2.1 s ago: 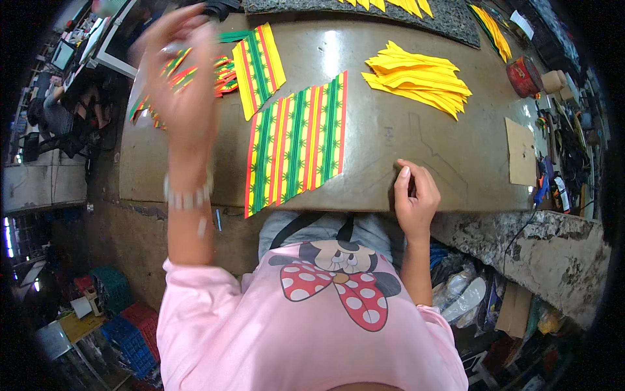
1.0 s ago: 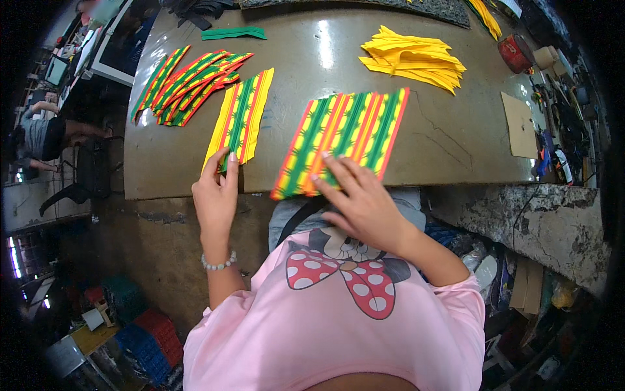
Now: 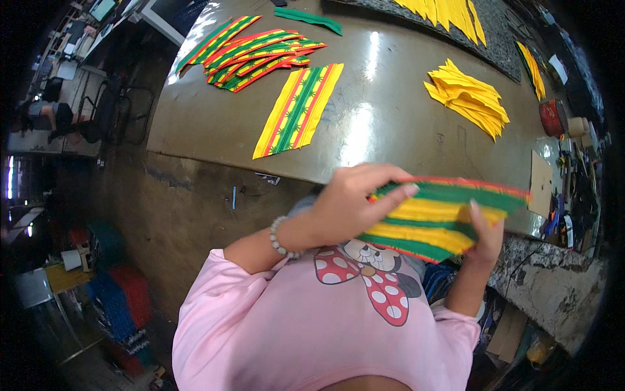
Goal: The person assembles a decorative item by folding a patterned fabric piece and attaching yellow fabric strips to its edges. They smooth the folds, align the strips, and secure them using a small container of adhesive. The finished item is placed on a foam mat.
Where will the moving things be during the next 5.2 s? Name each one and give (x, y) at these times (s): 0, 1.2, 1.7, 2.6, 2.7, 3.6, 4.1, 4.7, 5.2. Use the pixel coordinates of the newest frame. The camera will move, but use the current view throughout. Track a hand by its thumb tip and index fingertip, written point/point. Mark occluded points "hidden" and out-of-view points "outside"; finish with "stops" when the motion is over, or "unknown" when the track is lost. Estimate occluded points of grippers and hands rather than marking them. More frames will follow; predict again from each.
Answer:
wide striped leaf-print fabric panel: (439, 215) (387, 103) (388, 105) (389, 109) stops
narrow leaf-print fabric panel with yellow edges: (298, 109) (333, 151) (335, 150) (336, 151) (337, 152) (337, 145) stops
left hand: (406, 196)/(402, 184) (343, 104)/(341, 95) (343, 104)/(348, 85) (344, 105)/(354, 84) (342, 104)/(354, 84) (351, 147)/(367, 108) (350, 162)/(367, 104) (351, 160)/(370, 104) (350, 156)/(370, 104)
right hand: (468, 209)/(470, 190) (380, 139)/(361, 113) (379, 147)/(362, 121) (380, 149)/(362, 124) (380, 150)/(362, 124) (388, 162)/(363, 128) (383, 164)/(360, 134) (382, 178)/(366, 149) (382, 186)/(361, 158)

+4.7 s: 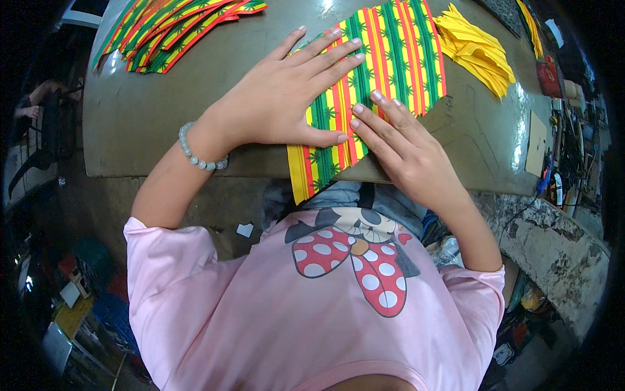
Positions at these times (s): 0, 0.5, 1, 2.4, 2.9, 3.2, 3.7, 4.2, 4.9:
wide striped leaf-print fabric panel: (393, 74) (393, 73) (394, 72) (402, 72) (405, 73) (402, 71) stops
narrow leaf-print fabric panel with yellow edges: (320, 117) (321, 116) (321, 113) (324, 115) (326, 119) (317, 94) (312, 104) stops
left hand: (338, 133)/(358, 56) (337, 126)/(359, 56) (338, 129)/(356, 54) (338, 137)/(369, 68) (340, 141)/(377, 75) (332, 148)/(353, 112) (319, 176)/(327, 160) (323, 174)/(331, 158) (323, 176)/(340, 159)
right hand: (380, 152)/(358, 118) (380, 162)/(353, 131) (379, 165)/(352, 134) (382, 175)/(358, 149) (383, 177)/(361, 153) (374, 183)/(361, 156) (366, 180)/(353, 155) (358, 180)/(349, 153) (373, 180)/(356, 155)

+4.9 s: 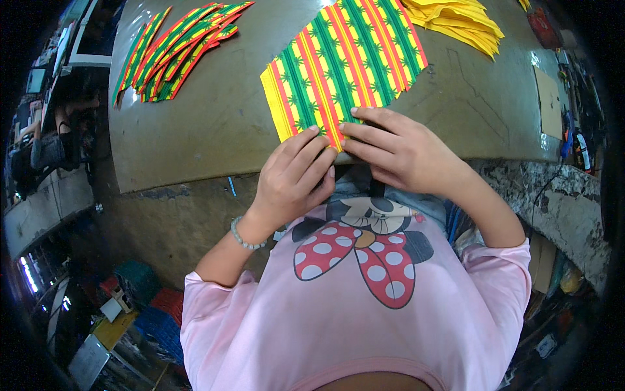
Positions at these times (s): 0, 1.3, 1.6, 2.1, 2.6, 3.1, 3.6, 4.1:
wide striped leaf-print fabric panel: (374, 55) (371, 49) (376, 37) (371, 38) (370, 40) (368, 39) (367, 37) (365, 19)
narrow leaf-print fabric panel with yellow edges: (301, 100) (297, 102) (301, 98) (298, 97) (297, 98) (297, 101) (294, 101) (297, 74)
left hand: (325, 169)/(334, 149) (304, 166)/(303, 152) (308, 170)/(301, 152) (310, 180)/(300, 161) (310, 179)/(301, 161) (311, 174)/(306, 157) (314, 166)/(311, 150) (313, 163)/(312, 142)
right hand: (375, 166)/(348, 143) (367, 164)/(346, 141) (386, 133)/(372, 107) (411, 90)/(398, 71) (410, 93)/(393, 73) (388, 122)/(366, 96) (380, 120)/(361, 92) (361, 115)/(335, 89)

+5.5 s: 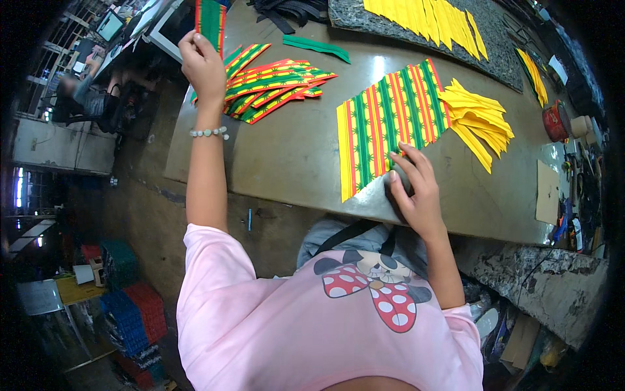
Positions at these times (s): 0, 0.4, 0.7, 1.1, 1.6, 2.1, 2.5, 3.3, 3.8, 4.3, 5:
wide striped leaf-print fabric panel: (414, 108) (414, 108) (414, 108) (419, 107) (383, 130) (348, 159) (302, 153) (310, 182) (310, 184) stops
narrow leaf-print fabric panel with yellow edges: (362, 143) (362, 143) (362, 143) (366, 151) (416, 199) (429, 189) (379, 134) (370, 140) (371, 142) stops
leaf-print fabric strip with red edges: (210, 24) (366, 203) (372, 193) (398, 177) (475, 198) (498, 225) (508, 257) (405, 121) (402, 128) (404, 132) (405, 132)
left hand: (206, 32)/(204, 31) (357, 218)/(372, 210) (338, 166)/(353, 156) (362, 148)/(379, 134) (396, 213)/(413, 194) (402, 209)/(417, 181) (373, 159)/(369, 132) (382, 103)/(381, 93) (382, 103)/(386, 87) (382, 107)/(390, 95) (385, 108)/(399, 94)
right hand: (391, 180)/(392, 158) (380, 247)/(375, 197) (385, 237)/(391, 202) (413, 214)/(419, 192) (482, 214)/(506, 195) (503, 252)/(512, 232) (518, 241)/(529, 233) (400, 128)/(395, 99) (402, 129)/(393, 105) (401, 136)/(393, 110) (402, 142)/(393, 109)

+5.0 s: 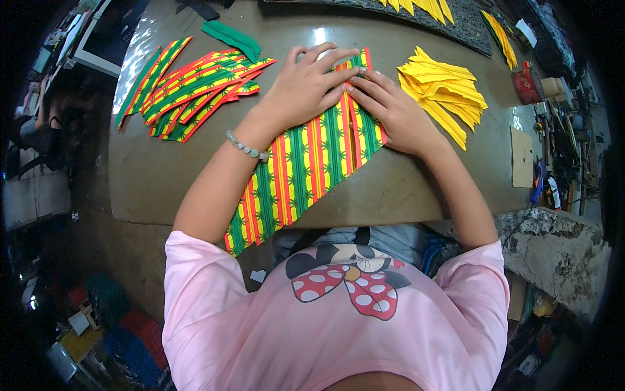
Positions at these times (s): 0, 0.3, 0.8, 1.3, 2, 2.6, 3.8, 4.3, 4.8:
left hand: (341, 87)/(357, 69) (343, 98)/(357, 72) (344, 99)/(357, 71) (344, 100)/(355, 69) (342, 138)/(351, 66) unknown
right hand: (365, 124)/(351, 87) (377, 149)/(360, 110) (373, 151)/(358, 112) (368, 161)/(361, 111) (370, 165)/(361, 135) (376, 162)/(367, 146) (372, 153)/(365, 142) (379, 138)/(364, 118) (372, 161)/(365, 145)

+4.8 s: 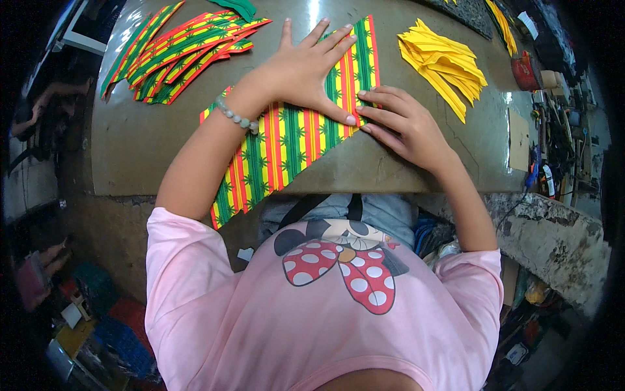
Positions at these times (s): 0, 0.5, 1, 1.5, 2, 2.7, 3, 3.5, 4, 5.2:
wide striped leaf-print fabric panel: (252, 159) (252, 159) (251, 159) (251, 159) (252, 152) (264, 129) (259, 126) (258, 126) (246, 125) (260, 142)
narrow leaf-print fabric panel with yellow edges: (328, 102) (328, 102) (328, 102) (328, 102) (325, 96) (333, 84) (331, 81) (329, 83) (322, 91) (339, 142)
leaf-print fabric strip with red edges: (365, 71) (365, 63) (365, 69) (366, 70) (364, 70) (378, 57) (377, 56) (374, 58) (362, 76) (379, 144)
yellow fabric strip: (447, 94) (447, 94) (447, 94) (447, 94) (447, 94) (447, 94) (447, 94) (447, 94) (447, 94) (437, 131)
right hand: (370, 127)/(362, 110) (377, 107)/(371, 97) (370, 127)/(360, 113) (375, 130)/(359, 105) (379, 135)/(358, 115) (389, 105)/(371, 81) (386, 106)/(369, 81) (385, 108)/(369, 82) (378, 126)/(359, 109) (446, 155)/(450, 147)

